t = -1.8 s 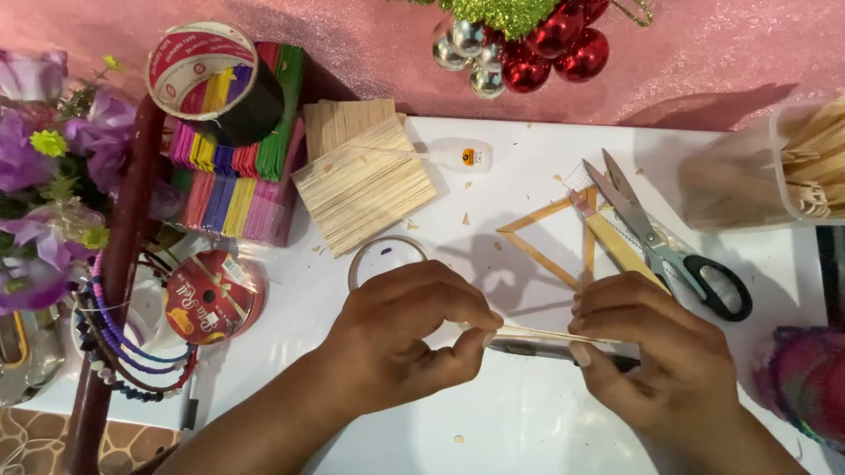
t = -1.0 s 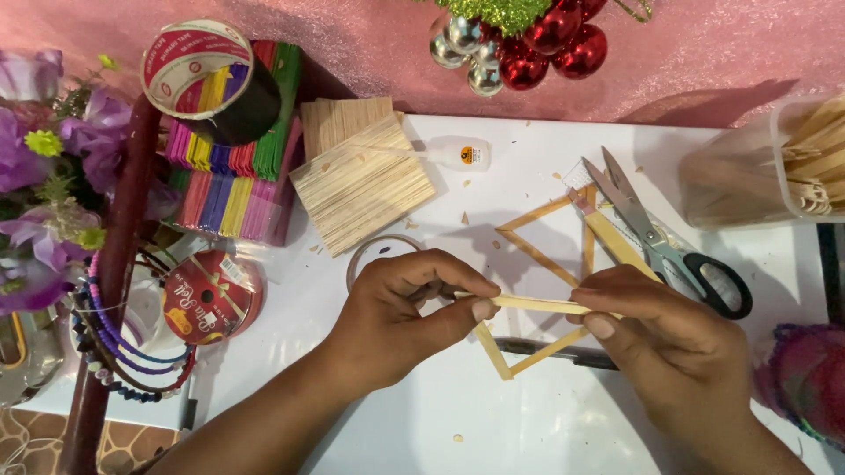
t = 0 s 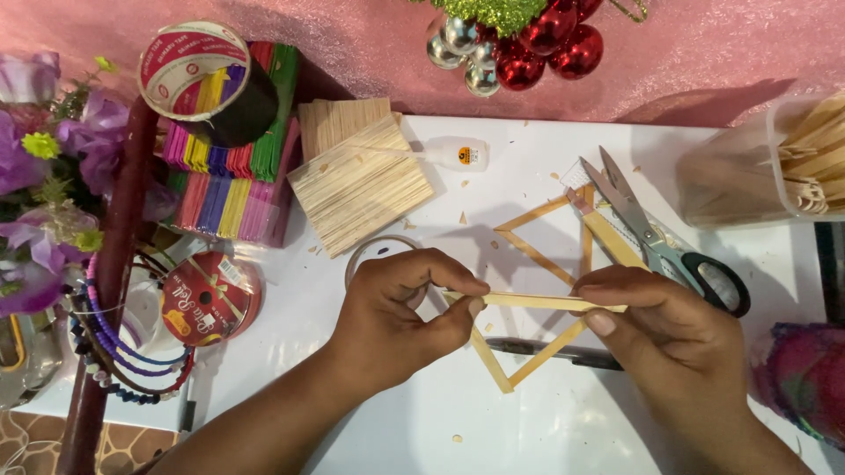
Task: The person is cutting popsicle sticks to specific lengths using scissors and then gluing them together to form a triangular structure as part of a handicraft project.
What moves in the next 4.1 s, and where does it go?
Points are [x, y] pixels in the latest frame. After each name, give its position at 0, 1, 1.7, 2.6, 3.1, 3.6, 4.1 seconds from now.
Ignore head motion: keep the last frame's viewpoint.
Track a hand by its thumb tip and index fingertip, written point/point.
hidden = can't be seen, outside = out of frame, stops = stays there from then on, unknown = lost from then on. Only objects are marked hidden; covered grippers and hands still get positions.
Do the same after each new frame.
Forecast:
popsicle stick triangle: [523, 332] [523, 283] [535, 260] [517, 272] stops
single popsicle stick: [549, 302] [548, 311] [540, 305] [600, 269] [595, 280] [558, 313] [543, 336]
thin tape roll: [385, 272] [385, 272] [385, 272] [390, 277] [422, 300] [479, 318] [489, 333]
left hand: [478, 301]/[482, 292] [493, 327]/[491, 317] [464, 309]/[469, 292] [406, 329]/[414, 237] [445, 353]/[461, 253] [500, 355]/[532, 303] [506, 361]/[538, 321]
right hand: [594, 321]/[589, 300] [611, 298]/[592, 302] [598, 305]/[581, 310] [623, 291]/[623, 279] [612, 297]/[606, 290] [576, 330]/[553, 303] [559, 343]/[549, 324]

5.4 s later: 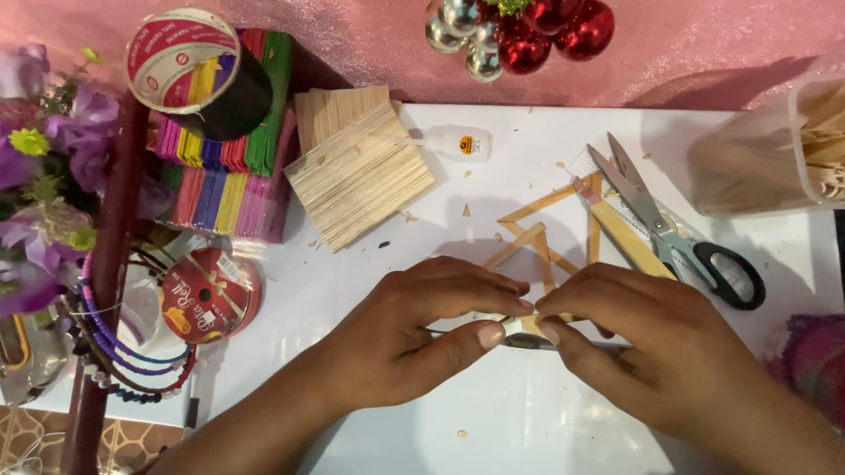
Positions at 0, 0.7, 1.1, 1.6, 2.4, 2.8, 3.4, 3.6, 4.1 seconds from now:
single popsicle stick: [533, 322] [532, 324] [532, 326] [533, 326] [544, 329] [549, 331] [540, 338] [547, 333] hidden
thin tape roll: [481, 323] [484, 325] [484, 326] [484, 326] [482, 333] [483, 330] [485, 301] [481, 292] [480, 293]
left hand: [497, 330]/[529, 308] [502, 331]/[530, 307] [502, 330]/[532, 310] [504, 332]/[533, 312] [510, 339]/[531, 322] [511, 345]/[530, 318] [503, 340]/[487, 345] [504, 335]/[490, 343] [507, 326]/[485, 339]
right hand: [552, 333]/[540, 320] [547, 339]/[537, 315] [546, 341]/[539, 317] [545, 339]/[538, 318] [528, 334]/[539, 329] [534, 334]/[550, 339] [541, 337]/[537, 349] [529, 347]/[532, 340] [526, 350]/[526, 343]

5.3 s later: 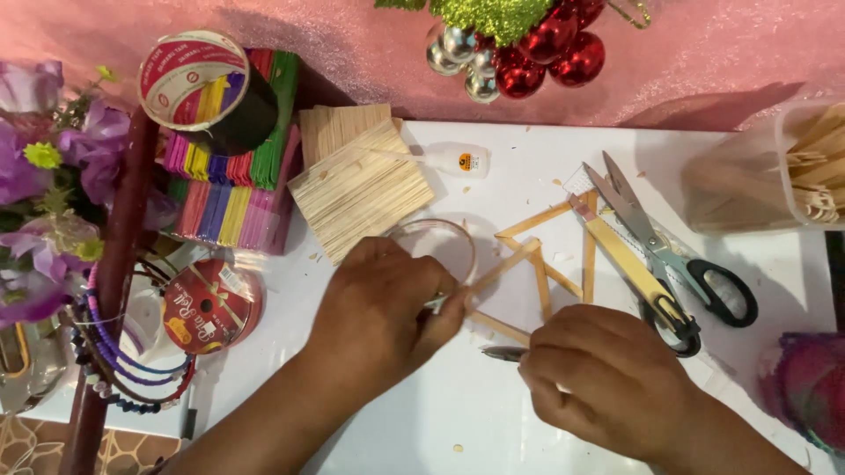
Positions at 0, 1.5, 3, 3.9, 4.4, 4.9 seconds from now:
single popsicle stick: hidden [514, 288] [485, 280] [501, 296] [504, 293] [506, 291]
thin tape roll: [429, 260] [404, 277] stops
black-handled scissors: [657, 249] [656, 246] [637, 287] [581, 349] [583, 350] [578, 338]
left hand: [469, 293]/[442, 303] [517, 306]/[521, 290] [485, 286]/[486, 282] [508, 303]/[503, 308] stops
right hand: [526, 359]/[529, 364] [669, 275]/[684, 250] [658, 343]/[657, 273] [591, 422]/[566, 353] [592, 414]/[571, 348] [592, 414]/[576, 342]

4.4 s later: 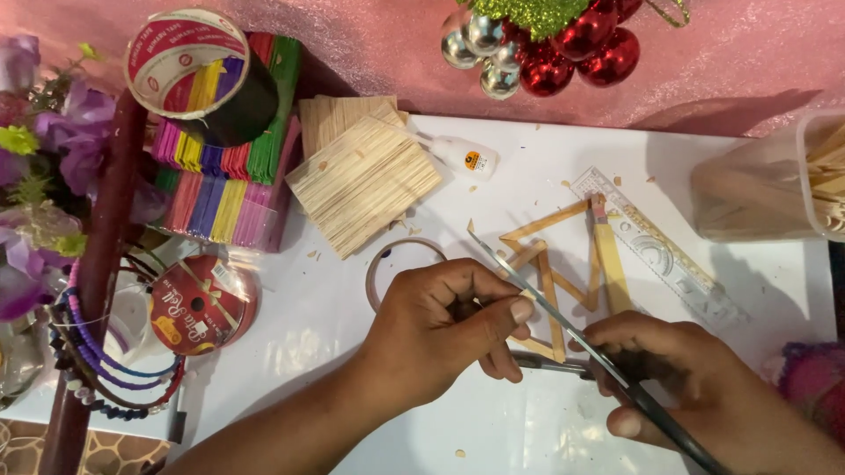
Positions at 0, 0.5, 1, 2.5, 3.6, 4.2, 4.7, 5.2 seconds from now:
single popsicle stick: [520, 301] [523, 298] [462, 352] [550, 327] [587, 333] [480, 331] [518, 298] [524, 290]
black-handled scissors: [597, 359] [590, 346] [594, 310] [578, 328] [669, 253] [677, 255] stops
yellow utility knife: [613, 273] [613, 273] [613, 273] [613, 273] [613, 273] [628, 288] [578, 335] [585, 331]
left hand: [526, 308]/[520, 316] [526, 308]/[519, 316] [511, 296]/[525, 260] [512, 300]/[503, 294] [507, 303]/[496, 283] [509, 303]/[512, 274] [522, 303]/[526, 288] [521, 302]/[528, 284]
right hand: [603, 424]/[581, 355] [601, 423]/[585, 348] [595, 396]/[595, 310] [574, 391]/[589, 321] [654, 313]/[676, 301] [648, 308]/[614, 290] [581, 358]/[557, 298] [597, 353]/[574, 286]

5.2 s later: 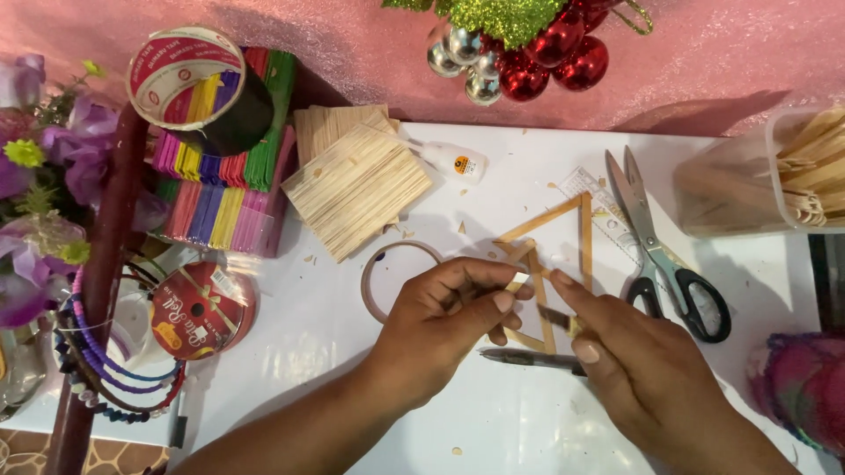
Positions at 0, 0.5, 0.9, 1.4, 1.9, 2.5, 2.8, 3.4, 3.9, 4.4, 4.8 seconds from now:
single popsicle stick: [512, 288] [523, 298] [523, 296] [524, 294] [523, 294] [503, 329] [509, 335] [509, 334] [528, 301] [519, 294] [509, 296]
yellow utility knife: [570, 325] [557, 322] [554, 320] [554, 319] [554, 320] [557, 321] [560, 322] [577, 325] [575, 325] [617, 359] [636, 264]
left hand: [509, 298]/[516, 281] [520, 307]/[530, 286] [519, 305]/[530, 283] [521, 305]/[533, 283] [520, 306]/[533, 284] [523, 309]/[535, 289] [526, 316]/[536, 289] [526, 318]/[537, 288] [528, 319]/[537, 286] [516, 302]/[526, 285] [487, 278]/[473, 267]
right hand: [584, 347]/[560, 282] [570, 343]/[548, 296] [565, 342]/[544, 292] [567, 339]/[544, 291] [567, 339]/[546, 288] [568, 340]/[548, 288] [570, 340]/[549, 290] [578, 344]/[556, 293] [573, 344]/[563, 292] [612, 328]/[580, 275] [631, 286]/[626, 250]

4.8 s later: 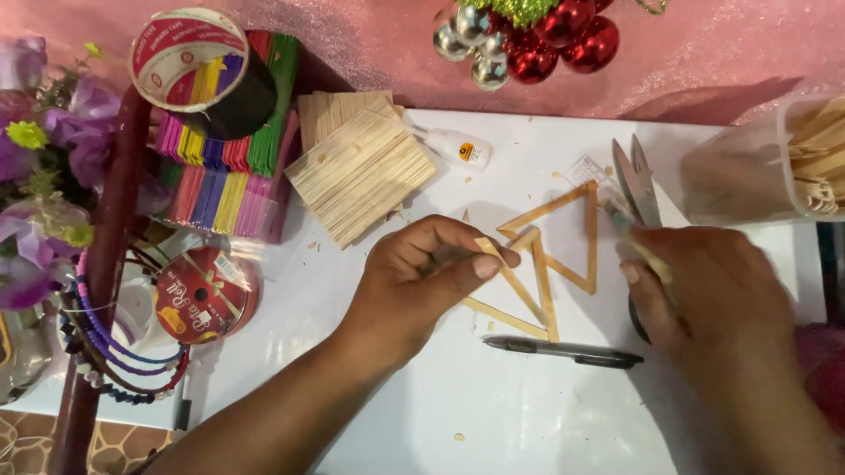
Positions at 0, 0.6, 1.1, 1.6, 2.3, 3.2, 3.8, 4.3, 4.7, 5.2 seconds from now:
popsicle stick triangle: [515, 290] [516, 285] [526, 274] [546, 272] [559, 319] [561, 319] [571, 278] [589, 263] stops
single popsicle stick: [515, 284] [566, 284] [542, 306] [547, 301] [571, 313] [565, 310] [567, 320] [571, 312] stops
yellow utility knife: [643, 253] [667, 251] stops
left hand: [492, 266]/[478, 254] [453, 310]/[471, 274] [465, 288]/[483, 269] [488, 284]/[499, 273] [511, 310]/[505, 293] [516, 306]/[517, 291] [507, 303]/[511, 291] [510, 304]/[516, 287] [511, 308]/[515, 289] [515, 313]/[519, 296]
right hand: [637, 276]/[632, 240] [586, 313]/[586, 292] [572, 325]/[564, 301] [577, 320]/[568, 293] [614, 342]/[601, 318] [613, 344]/[601, 320] [603, 341]/[597, 315] [603, 329]/[599, 305] stops

